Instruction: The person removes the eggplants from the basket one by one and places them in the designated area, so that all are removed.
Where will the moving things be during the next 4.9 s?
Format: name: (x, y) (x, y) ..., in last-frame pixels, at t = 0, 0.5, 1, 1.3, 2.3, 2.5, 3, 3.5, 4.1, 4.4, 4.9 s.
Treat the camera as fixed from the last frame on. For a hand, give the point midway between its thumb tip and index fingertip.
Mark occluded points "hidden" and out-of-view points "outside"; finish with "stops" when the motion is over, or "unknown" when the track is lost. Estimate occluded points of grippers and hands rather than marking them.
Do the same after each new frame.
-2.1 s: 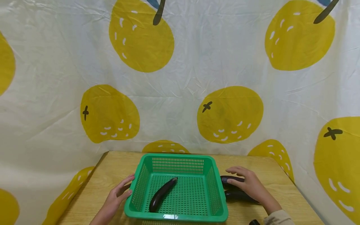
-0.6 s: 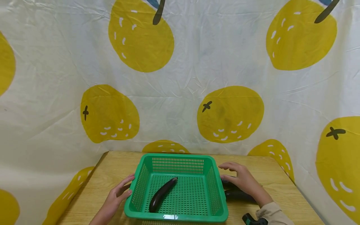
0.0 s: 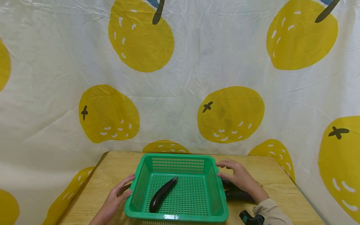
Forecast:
right hand: (220, 170) (218, 169) (215, 169) (213, 169) (208, 169) (206, 169) (203, 169) (200, 170) (197, 170) (195, 170) (193, 170)

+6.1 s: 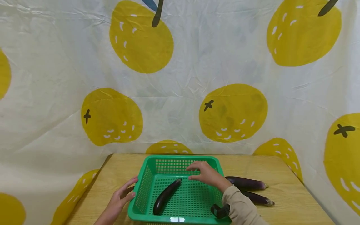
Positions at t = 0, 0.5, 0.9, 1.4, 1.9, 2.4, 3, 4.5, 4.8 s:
right hand: (190, 176) (187, 176) (186, 175) (182, 177) (179, 177) (178, 179) (175, 181) (176, 189) (177, 191)

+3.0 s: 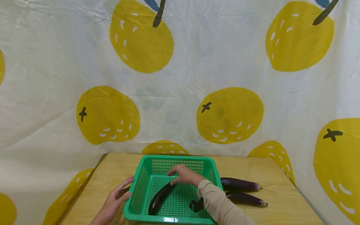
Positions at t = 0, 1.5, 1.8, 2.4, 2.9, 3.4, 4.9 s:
dark purple eggplant: (161, 195) (161, 196) (161, 196) (161, 196) (161, 194) (162, 192) (166, 187)
right hand: (172, 182) (172, 190) (173, 192) (173, 193) (174, 190) (174, 188) (177, 183)

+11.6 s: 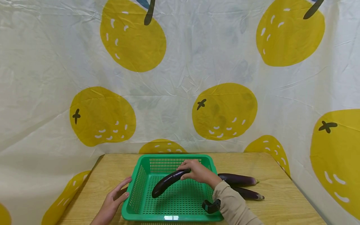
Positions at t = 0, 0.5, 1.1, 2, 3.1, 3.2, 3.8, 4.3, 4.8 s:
dark purple eggplant: (169, 180) (170, 179) (171, 179) (173, 178) (176, 177) (176, 177) (178, 177) stops
right hand: (182, 176) (183, 175) (183, 175) (186, 175) (189, 174) (189, 173) (191, 174) stops

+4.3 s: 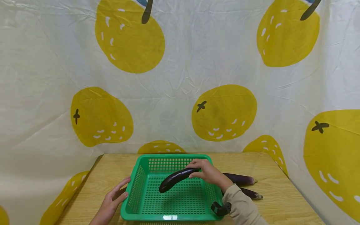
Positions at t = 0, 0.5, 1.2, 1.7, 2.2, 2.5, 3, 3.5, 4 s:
dark purple eggplant: (178, 177) (179, 177) (180, 176) (182, 176) (183, 178) (184, 178) (186, 177) (188, 177) (189, 177)
right hand: (191, 174) (192, 174) (193, 174) (195, 175) (196, 175) (197, 175) (198, 175) (200, 175) (202, 175)

